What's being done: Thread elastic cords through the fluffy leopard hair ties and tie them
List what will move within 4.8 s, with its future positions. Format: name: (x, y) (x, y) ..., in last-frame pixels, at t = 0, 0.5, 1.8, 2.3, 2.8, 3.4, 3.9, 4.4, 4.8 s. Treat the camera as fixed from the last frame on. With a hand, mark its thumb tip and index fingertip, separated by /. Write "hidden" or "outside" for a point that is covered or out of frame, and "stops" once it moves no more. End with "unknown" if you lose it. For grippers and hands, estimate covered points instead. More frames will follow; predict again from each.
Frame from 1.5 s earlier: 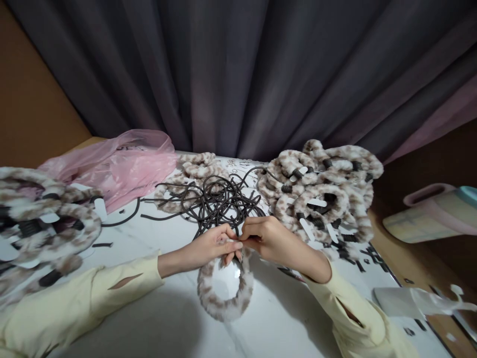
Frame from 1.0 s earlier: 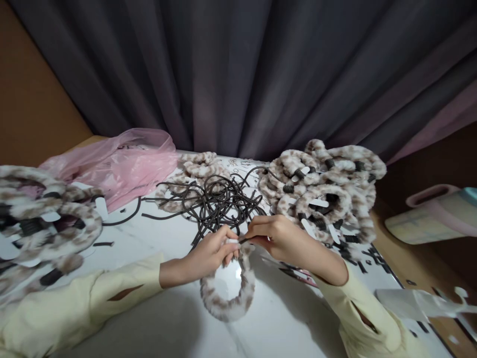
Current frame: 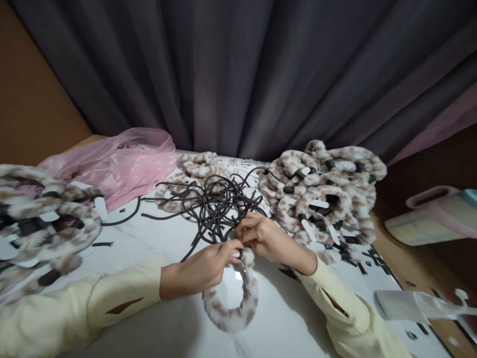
fluffy leopard hair tie: (230, 292) (229, 266) (229, 256) (231, 256) (226, 273) (232, 279) (231, 277) (232, 283) (241, 291)
black elastic cord: (241, 252) (234, 248) (233, 248) (234, 249) (236, 252) (249, 252) (250, 257) (254, 250) (249, 257)
left hand: (227, 258)/(245, 251) (235, 228)/(227, 234) (228, 233)/(230, 244) (227, 237)/(229, 245) (229, 245)/(230, 255) (230, 249)/(236, 253) (231, 254)/(245, 261) (240, 264)/(233, 271) (241, 280)/(235, 292)
right hand: (245, 238)/(239, 252) (245, 241)/(235, 245) (233, 236)/(244, 256) (239, 242)/(246, 257) (246, 254)/(251, 265) (241, 244)/(252, 254) (244, 251)/(253, 258) (264, 242)/(256, 240) (265, 221)/(256, 207)

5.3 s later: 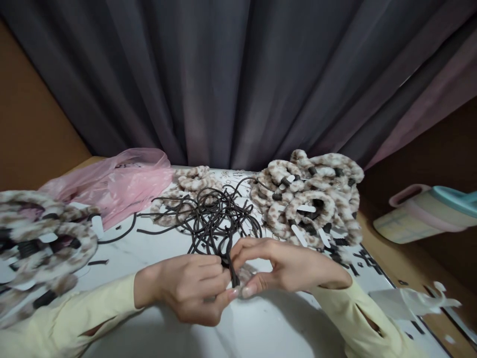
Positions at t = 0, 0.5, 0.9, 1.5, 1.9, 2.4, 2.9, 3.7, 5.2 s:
fluffy leopard hair tie: (233, 280) (233, 261) (224, 257) (213, 247) (216, 249) (220, 249) (218, 248) (217, 246) (218, 260)
black elastic cord: (231, 268) (231, 252) (228, 248) (215, 244) (213, 248) (216, 249) (216, 244) (217, 240) (222, 248)
left hand: (228, 290)/(219, 304) (219, 266)/(235, 256) (216, 248)/(221, 261) (217, 219)/(208, 233) (219, 224)/(211, 237) (222, 226)/(211, 243) (215, 228)/(213, 238) (209, 227)/(216, 240) (220, 229)/(221, 237)
right hand: (244, 293)/(232, 282) (239, 247)/(241, 262) (246, 256)/(234, 264) (214, 255)/(209, 241) (212, 238)/(211, 239) (224, 242)/(224, 258) (211, 240)/(216, 254) (216, 249)/(225, 268) (236, 228)/(230, 225)

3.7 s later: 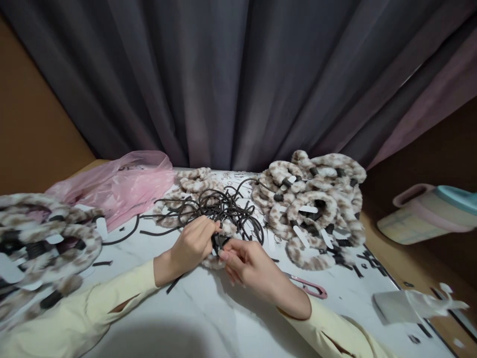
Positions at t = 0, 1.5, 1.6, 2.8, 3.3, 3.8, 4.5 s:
fluffy leopard hair tie: (219, 248) (220, 262) (219, 261) (238, 243) (241, 237) (247, 239) (244, 250)
black elastic cord: (219, 242) (224, 250) (222, 250) (237, 230) (242, 221) (247, 226) (245, 227)
left hand: (211, 228)/(218, 241) (222, 230)/(223, 238) (221, 230)/(223, 239) (244, 203)/(235, 217) (251, 194)/(236, 212) (251, 203)/(244, 211) (251, 207)/(241, 217)
right hand: (218, 250)/(227, 269) (237, 229)/(232, 226) (231, 238)/(229, 233) (245, 219)/(241, 212) (241, 224)/(237, 226) (245, 218)/(242, 232) (255, 221)/(244, 219)

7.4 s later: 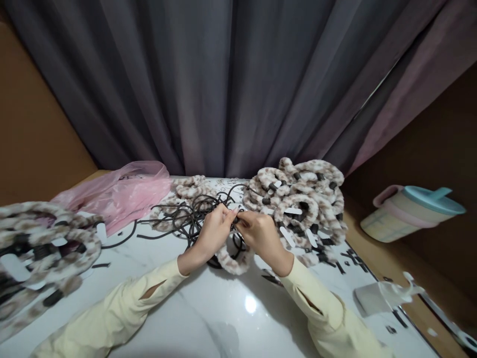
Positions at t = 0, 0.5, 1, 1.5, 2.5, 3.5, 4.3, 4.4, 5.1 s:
fluffy leopard hair tie: (233, 250) (237, 256) (229, 232) (230, 225) (232, 228) (230, 230) (233, 248) (232, 259) (231, 249)
black elastic cord: (236, 234) (238, 238) (228, 226) (229, 219) (235, 221) (234, 224) (237, 230) (238, 234) (244, 229)
left hand: (237, 210)/(231, 221) (240, 215)/(234, 223) (231, 198)/(225, 213) (233, 195)/(227, 215) (238, 203)/(232, 215) (234, 207)/(235, 216) (241, 217)/(237, 224) (239, 224)/(236, 229) (236, 232)/(240, 239)
right hand: (240, 222)/(236, 226) (241, 224)/(238, 228) (234, 230)/(227, 219) (230, 220)/(225, 211) (235, 220)/(238, 236) (239, 224)/(235, 230) (250, 221)/(242, 227) (247, 225)/(243, 233) (235, 238)/(238, 247)

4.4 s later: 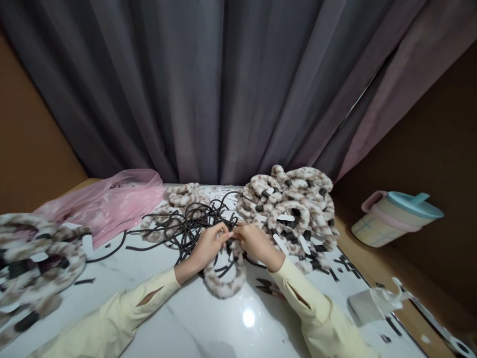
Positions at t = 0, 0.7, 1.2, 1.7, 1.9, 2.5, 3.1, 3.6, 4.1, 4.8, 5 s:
fluffy leopard hair tie: (225, 268) (222, 258) (214, 289) (204, 302) (207, 299) (210, 302) (207, 303) stops
black elastic cord: (231, 242) (235, 237) (228, 278) (214, 294) (218, 294) (215, 294) (216, 294) (214, 297) stops
left hand: (232, 231)/(229, 237) (227, 240)/(231, 247) (224, 278)/(218, 282) (212, 284)/(203, 283) (214, 287)/(208, 287) (210, 299)/(208, 299) (209, 285)/(202, 300) (208, 297)/(202, 299) (207, 298)/(201, 298) (203, 300)/(195, 311) (202, 299)/(193, 312)
right hand: (240, 233)/(236, 240) (227, 247)/(230, 256) (234, 282)/(226, 295) (222, 296)/(208, 288) (223, 297)/(211, 292) (218, 295)/(213, 289) (223, 294)/(222, 287) (221, 299)/(218, 292) (217, 300)/(213, 292) (215, 300)/(208, 291) (216, 301)/(206, 295)

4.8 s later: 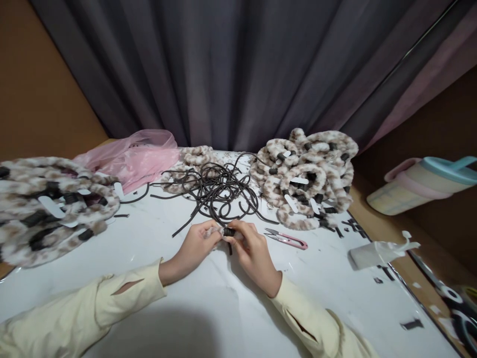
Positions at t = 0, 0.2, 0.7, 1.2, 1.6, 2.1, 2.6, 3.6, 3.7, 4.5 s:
fluffy leopard hair tie: (223, 238) (222, 238) (222, 240) (220, 240) (220, 240) (224, 245) (236, 251) (243, 246) (243, 247) (241, 237)
black elastic cord: (229, 234) (228, 234) (230, 233) (228, 229) (228, 230) (232, 235) (235, 243) (237, 247) (237, 247) (239, 239)
left hand: (219, 235)/(213, 241) (219, 234)/(212, 241) (227, 227)/(214, 240) (225, 222)/(213, 236) (227, 224)/(213, 237) (229, 231)/(222, 243) (229, 241)/(220, 254) (226, 242)/(239, 248) (230, 242)/(239, 241) (230, 235)/(243, 232)
right hand: (230, 235)/(225, 228) (232, 236)/(223, 230) (230, 232)/(226, 228) (237, 232)/(225, 221) (238, 232)/(227, 237) (234, 228)/(233, 233) (229, 231)/(236, 235) (237, 231)/(242, 227) (240, 231)/(241, 241) (247, 234)/(234, 232)

